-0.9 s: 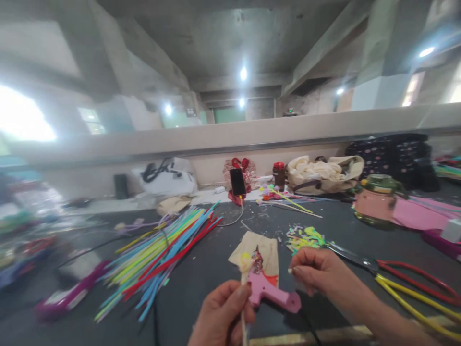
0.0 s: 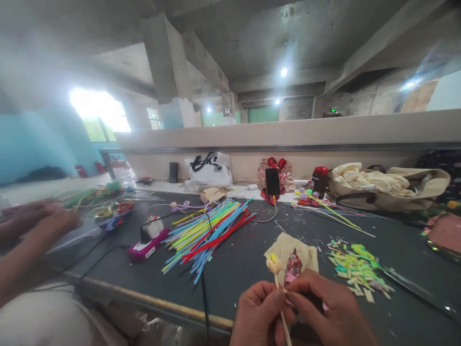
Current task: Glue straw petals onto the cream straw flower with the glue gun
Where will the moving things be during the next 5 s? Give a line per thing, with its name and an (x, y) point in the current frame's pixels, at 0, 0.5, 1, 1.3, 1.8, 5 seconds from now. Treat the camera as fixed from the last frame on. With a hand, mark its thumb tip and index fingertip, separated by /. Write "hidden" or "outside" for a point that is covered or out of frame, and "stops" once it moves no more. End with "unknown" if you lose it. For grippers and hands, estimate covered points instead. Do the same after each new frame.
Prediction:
cream straw flower with stem: (276, 275) (271, 279) (273, 280) (255, 276) (265, 251) (258, 262)
pink hot glue gun: (293, 276) (293, 276) (293, 276) (293, 276) (298, 288) hidden
small cream straw petal: (285, 291) (281, 302) (282, 305) (265, 295) hidden (268, 272)
left hand: (281, 288)/(283, 302) (277, 293)/(277, 307) (278, 295)/(281, 309) (262, 290)/(259, 297) (271, 257)/(270, 262) (265, 268)/(266, 278)
right hand: (290, 296)/(290, 307) (287, 306)/(289, 321) (281, 308)/(285, 313) (310, 278)/(306, 285) (315, 304)/(306, 294) unknown

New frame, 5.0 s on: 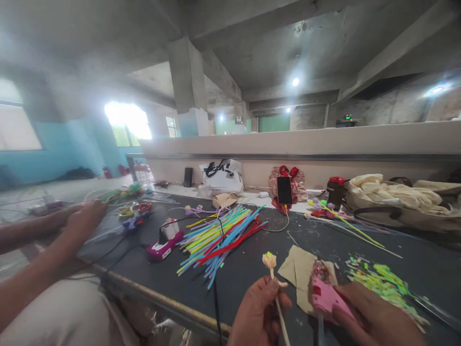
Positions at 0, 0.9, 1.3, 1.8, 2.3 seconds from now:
cream straw flower with stem: (272, 272) (291, 283) (306, 298) (314, 312) (314, 310)
small cream straw petal: (282, 284) (304, 302) (315, 292) (320, 305) (319, 304)
left hand: (279, 279)/(280, 291) (299, 298)/(299, 314) (309, 305)/(310, 328) (315, 316)/(318, 344) (314, 316)/(319, 343)

